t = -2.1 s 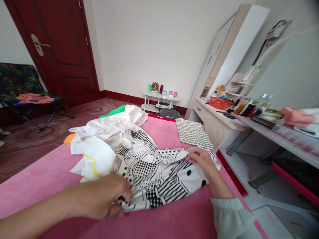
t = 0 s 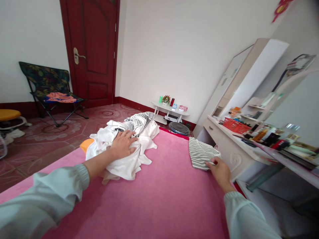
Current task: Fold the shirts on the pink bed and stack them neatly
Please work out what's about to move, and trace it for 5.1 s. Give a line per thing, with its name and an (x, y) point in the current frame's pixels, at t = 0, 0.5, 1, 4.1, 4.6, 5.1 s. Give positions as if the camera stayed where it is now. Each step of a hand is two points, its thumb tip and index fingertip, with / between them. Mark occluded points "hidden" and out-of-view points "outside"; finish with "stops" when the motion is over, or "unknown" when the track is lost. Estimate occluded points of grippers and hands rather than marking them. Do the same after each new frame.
green-striped white shirt: (202, 153) (171, 212) (175, 217) (169, 210) (164, 208) (137, 107)
left hand: (135, 147)/(139, 140) (133, 138)/(138, 137) (170, 209)/(186, 179) unknown
right hand: (207, 161)/(211, 163) (179, 202)/(177, 197) (186, 200)/(186, 204) (249, 185)/(254, 183) (193, 210)/(186, 197) (180, 101)/(187, 90)

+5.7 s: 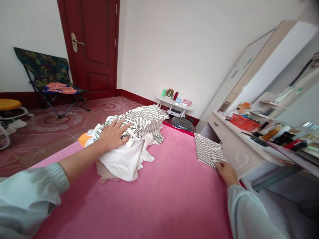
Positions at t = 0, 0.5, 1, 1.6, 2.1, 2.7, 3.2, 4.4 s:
brown-striped white shirt: (209, 151) (178, 213) (183, 219) outside (171, 236) outside hidden (207, 190)
left hand: (128, 135)/(131, 123) (128, 136)/(131, 125) (174, 231)/(183, 212) (139, 174)/(141, 167) (143, 161)/(144, 153) outside/(188, 223) (154, 139)/(157, 135) (174, 194)/(176, 179)
right hand: (216, 163)/(218, 164) outside (204, 191)/(206, 191) (270, 227)/(264, 222) (190, 209)/(189, 185) (255, 236)/(235, 202) unknown

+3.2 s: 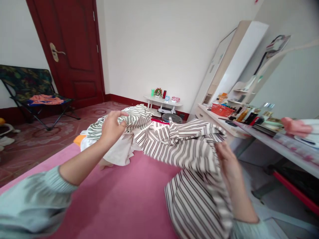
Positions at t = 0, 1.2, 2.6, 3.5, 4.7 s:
brown-striped white shirt: hidden (176, 159) (166, 166) (165, 169) (162, 167)
left hand: (134, 127)/(137, 125) (156, 167)/(159, 158) (125, 139)/(132, 145) (150, 169)/(154, 164) (154, 148)/(160, 144)

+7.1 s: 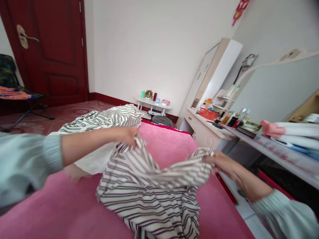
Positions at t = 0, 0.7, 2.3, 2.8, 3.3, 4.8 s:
brown-striped white shirt: (155, 189) (169, 181) hidden (164, 185) (164, 185) (162, 177)
right hand: (203, 157)/(202, 159) outside (111, 237)/(112, 223) (120, 228)/(116, 223) (219, 226)/(208, 214) (189, 149)/(189, 148)

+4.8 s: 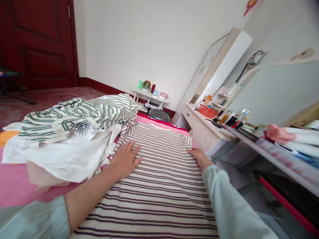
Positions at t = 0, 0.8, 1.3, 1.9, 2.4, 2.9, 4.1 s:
brown-striped white shirt: (157, 179) (148, 180) (154, 179) (151, 174) stops
right hand: (187, 148)/(188, 147) (168, 143)/(172, 133) (191, 142)/(192, 137) (177, 142)/(181, 138) (164, 148)/(169, 141) (159, 155)/(163, 148) (159, 155)/(163, 148)

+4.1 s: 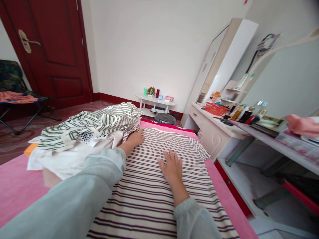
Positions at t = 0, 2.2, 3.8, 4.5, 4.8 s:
brown-striped white shirt: (156, 179) (152, 161) (162, 171) (160, 174) (160, 174)
left hand: (143, 136)/(140, 129) (94, 231)/(85, 229) outside (158, 191)/(159, 171) (157, 193)/(158, 170)
right hand: (161, 159)/(165, 151) (118, 137)/(121, 132) (165, 138)/(165, 136) (159, 142)/(164, 137) (162, 147)/(168, 141)

